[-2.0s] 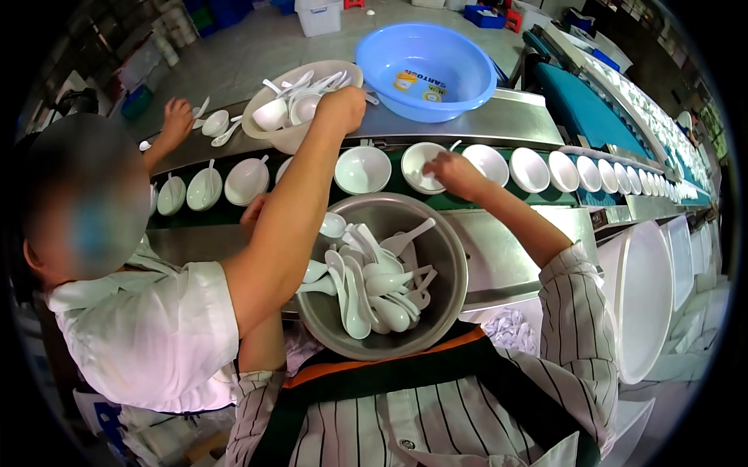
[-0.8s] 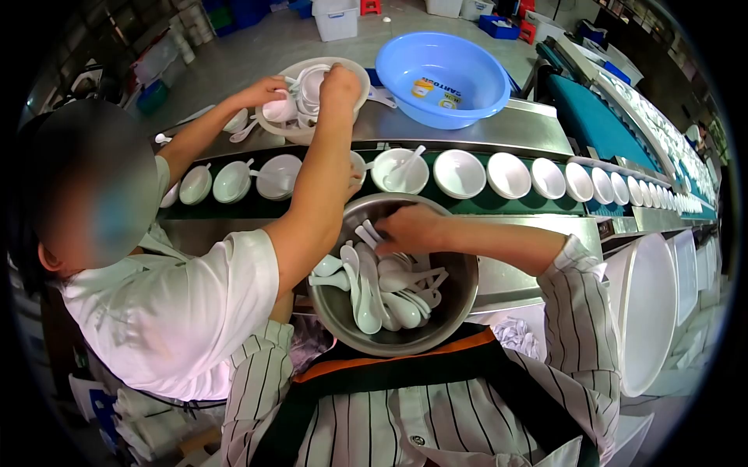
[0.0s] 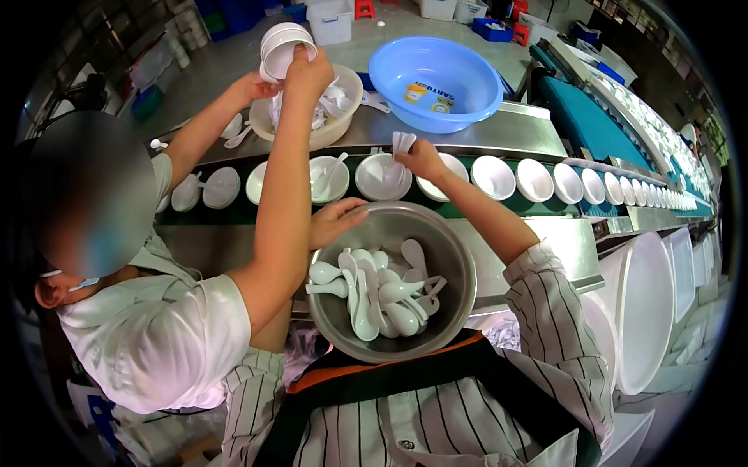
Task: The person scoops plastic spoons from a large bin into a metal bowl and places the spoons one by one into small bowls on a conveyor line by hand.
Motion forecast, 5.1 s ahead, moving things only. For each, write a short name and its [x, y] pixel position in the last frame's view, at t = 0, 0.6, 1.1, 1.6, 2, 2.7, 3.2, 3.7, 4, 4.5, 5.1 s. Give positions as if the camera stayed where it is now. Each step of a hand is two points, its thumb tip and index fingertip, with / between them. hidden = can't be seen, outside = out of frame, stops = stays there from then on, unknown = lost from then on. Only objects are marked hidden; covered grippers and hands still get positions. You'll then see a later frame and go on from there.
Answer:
beige basin of spoons: [309, 107] [309, 107] [309, 107] [309, 107] [309, 107] [309, 107] [309, 108] [316, 102] [316, 95] [324, 97] [324, 97]
bunch of white spoons: [400, 155] [354, 142] [393, 147] [421, 165] [448, 164] [443, 161] [423, 170] [435, 163] [471, 156] hidden hidden
left hand: [365, 213]/[371, 209] [312, 169]/[311, 170] [300, 170]/[289, 162] [357, 292]/[377, 276] [367, 296]/[372, 286] [308, 148]/[309, 131] [310, 142]/[310, 142] [311, 134]/[311, 135] [310, 129]/[309, 127] [375, 284]/[384, 253] [392, 218]/[394, 214]
right hand: [395, 158]/[403, 157] [350, 137]/[366, 144] [385, 143]/[391, 137] [412, 155]/[424, 156] [439, 165]/[452, 159] [442, 164]/[446, 162] [433, 176]/[431, 170] [432, 163]/[444, 171] [462, 158]/[472, 156] [420, 284]/[424, 267] [416, 266]/[414, 254]

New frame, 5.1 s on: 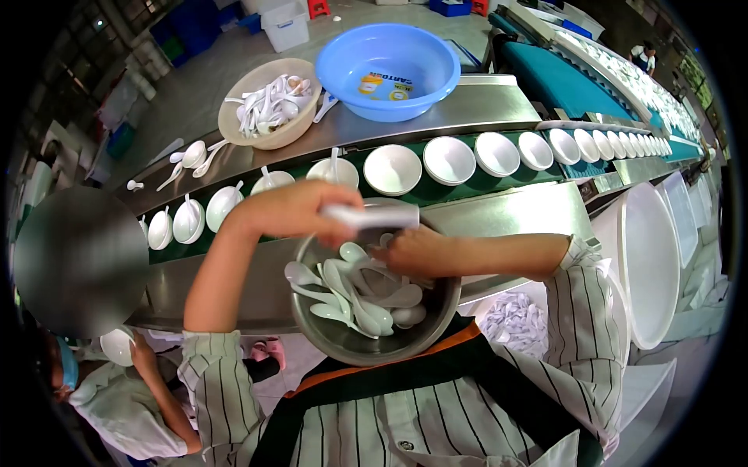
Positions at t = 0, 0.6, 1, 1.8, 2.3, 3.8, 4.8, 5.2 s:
left hand: [352, 236]/[354, 230] [348, 172]/[348, 156] [342, 282]/[342, 278] [392, 133]/[394, 127] [344, 180]/[347, 172] [303, 176]/[301, 171] [335, 205]/[328, 198] [196, 211]/[193, 214]
right hand: [396, 273]/[391, 260] [404, 132]/[407, 129] [397, 292]/[360, 266] [462, 221]/[455, 213] [414, 154]/[414, 146] [424, 138]/[416, 135] [428, 254]/[409, 242] [413, 243]/[408, 238]

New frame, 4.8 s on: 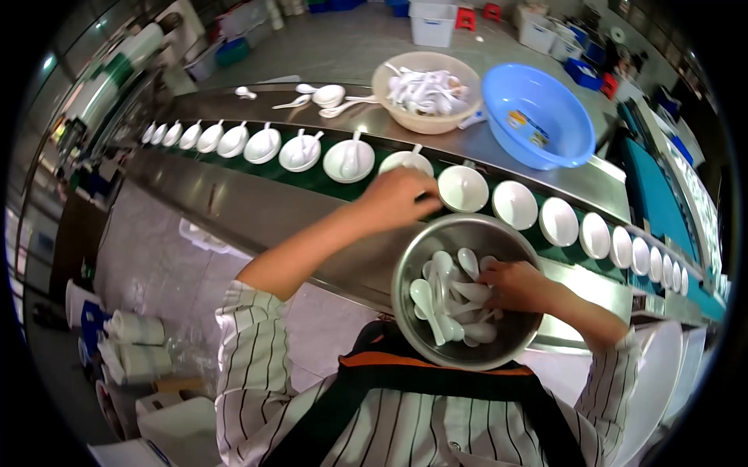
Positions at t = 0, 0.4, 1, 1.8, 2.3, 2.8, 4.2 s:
left hand: [435, 207]/[431, 196] [286, 141]/[282, 142] [388, 163]/[385, 158] [438, 268]/[436, 267] [387, 148]/[386, 148] [422, 150]/[414, 148] [488, 277]/[485, 267]
right hand: [490, 306]/[480, 284] [486, 288]/[483, 280] [461, 190]/[461, 173] [518, 284]/[525, 276] [515, 180]/[522, 190] [540, 175]/[543, 195] [536, 219]/[543, 214]

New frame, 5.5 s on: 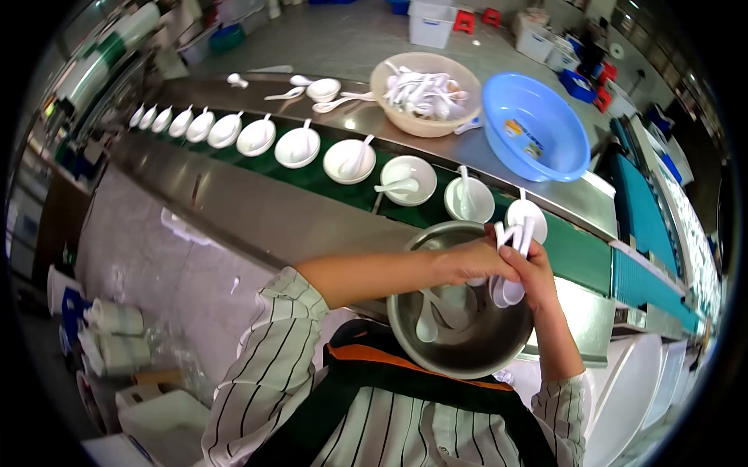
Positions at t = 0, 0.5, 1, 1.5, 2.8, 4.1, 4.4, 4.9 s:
metal bowl: [460, 302] [448, 286] [455, 286] [468, 283] [479, 304] [490, 403] [488, 397] [494, 393]
blue plastic basin: [534, 127] [534, 127] [534, 127] [551, 140] [560, 157] stops
handful of white spoons: [511, 259] [486, 290] [462, 281] [462, 281] hidden hidden hidden hidden
left hand: [518, 280]/[527, 261] [410, 254]/[398, 215] [405, 257]/[415, 241] [420, 259]/[430, 242] [452, 266]/[465, 252] [482, 375]/[494, 369] [480, 367]/[493, 363] [483, 364]/[498, 357]
right hand: [503, 249]/[496, 234] [463, 274]/[460, 274] [536, 166]/[531, 177] [558, 172]/[553, 174] [512, 351]/[503, 351] [515, 399]/[516, 392] [509, 403]/[510, 400] [505, 401]/[507, 401]

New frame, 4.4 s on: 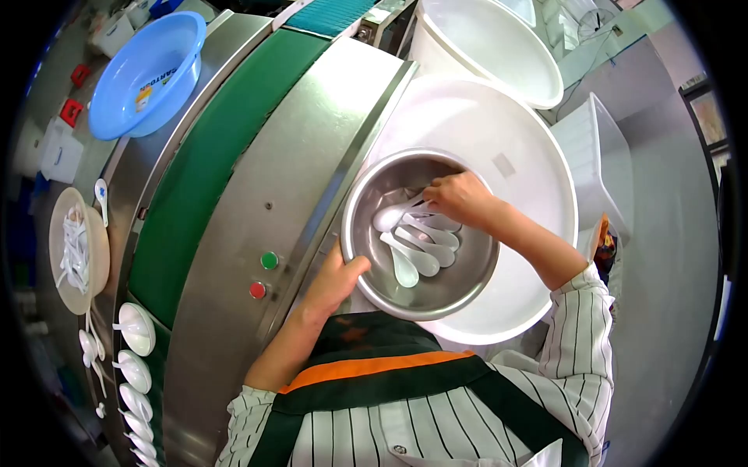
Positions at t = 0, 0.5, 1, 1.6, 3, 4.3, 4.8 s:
metal bowl: [420, 235] [413, 230] [407, 224] [418, 241] [404, 242] [402, 255] [403, 253]
left hand: [365, 263]/[367, 231] [361, 261]/[359, 223] [356, 259]/[351, 216] [377, 261]/[358, 213] [390, 234]/[390, 219] [390, 246]/[380, 242] [387, 244]/[384, 245]
right hand: [437, 202]/[434, 199] [431, 212]/[432, 210] [415, 204]/[415, 197] outside [445, 284]/[444, 286] [423, 236]/[426, 236] [439, 231]/[443, 223]

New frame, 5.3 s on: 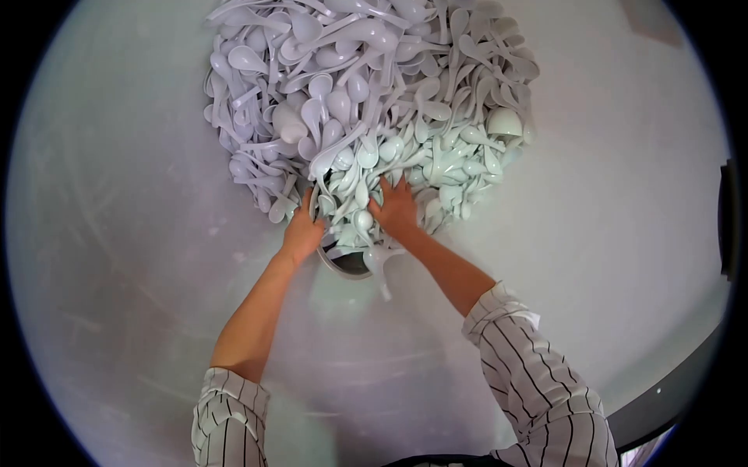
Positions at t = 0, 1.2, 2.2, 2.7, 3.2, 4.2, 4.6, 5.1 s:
metal bowl: [355, 231] [356, 241] outside hidden outside stops
left hand: [320, 222]/[309, 189] [316, 254]/[314, 227] outside unknown
right hand: [367, 200]/[382, 176] [349, 298]/[352, 270] unknown

